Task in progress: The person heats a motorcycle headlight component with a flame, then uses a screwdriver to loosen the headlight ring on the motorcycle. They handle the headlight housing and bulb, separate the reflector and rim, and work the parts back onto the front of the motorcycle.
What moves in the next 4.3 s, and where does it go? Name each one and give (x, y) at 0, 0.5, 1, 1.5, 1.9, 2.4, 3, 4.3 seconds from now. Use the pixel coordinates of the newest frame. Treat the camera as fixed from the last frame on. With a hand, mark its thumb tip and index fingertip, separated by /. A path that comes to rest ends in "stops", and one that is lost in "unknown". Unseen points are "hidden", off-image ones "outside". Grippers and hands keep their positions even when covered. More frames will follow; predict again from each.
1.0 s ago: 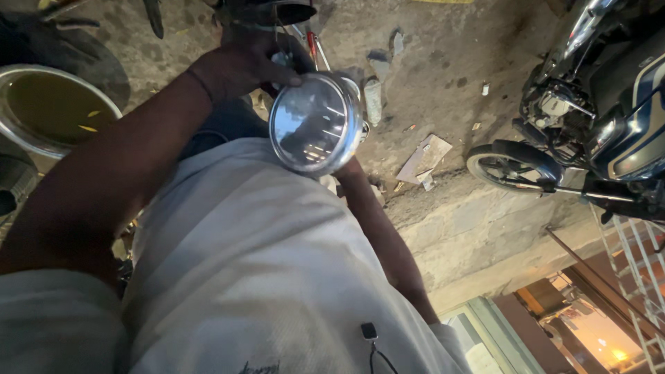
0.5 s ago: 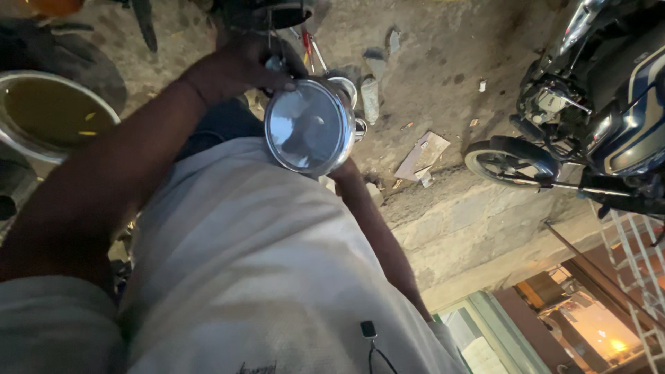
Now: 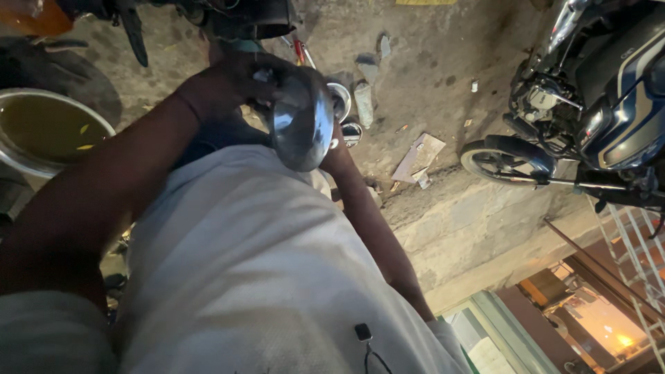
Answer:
round chrome headlight unit: (302, 117) (313, 119) (332, 117) (258, 141) (240, 135) (204, 145) (184, 154) (181, 86)
headlight bulb: (264, 76) (261, 82) (264, 81) (258, 79) (236, 72) (217, 75) (247, 48) outside
left hand: (279, 95)/(292, 74) (277, 99)/(289, 82) (258, 70)/(278, 66) (240, 67)/(268, 66) (225, 47)/(250, 47) (167, 88)/(207, 72) (154, 178)/(150, 130) (215, 118)/(177, 86)
right hand: (293, 144)/(305, 109) (304, 157)/(304, 123) (337, 150)/(331, 124) (272, 170)/(273, 132) (264, 96)/(244, 61) (241, 84)/(214, 56) (258, 69)/(238, 28) (259, 21)/outside

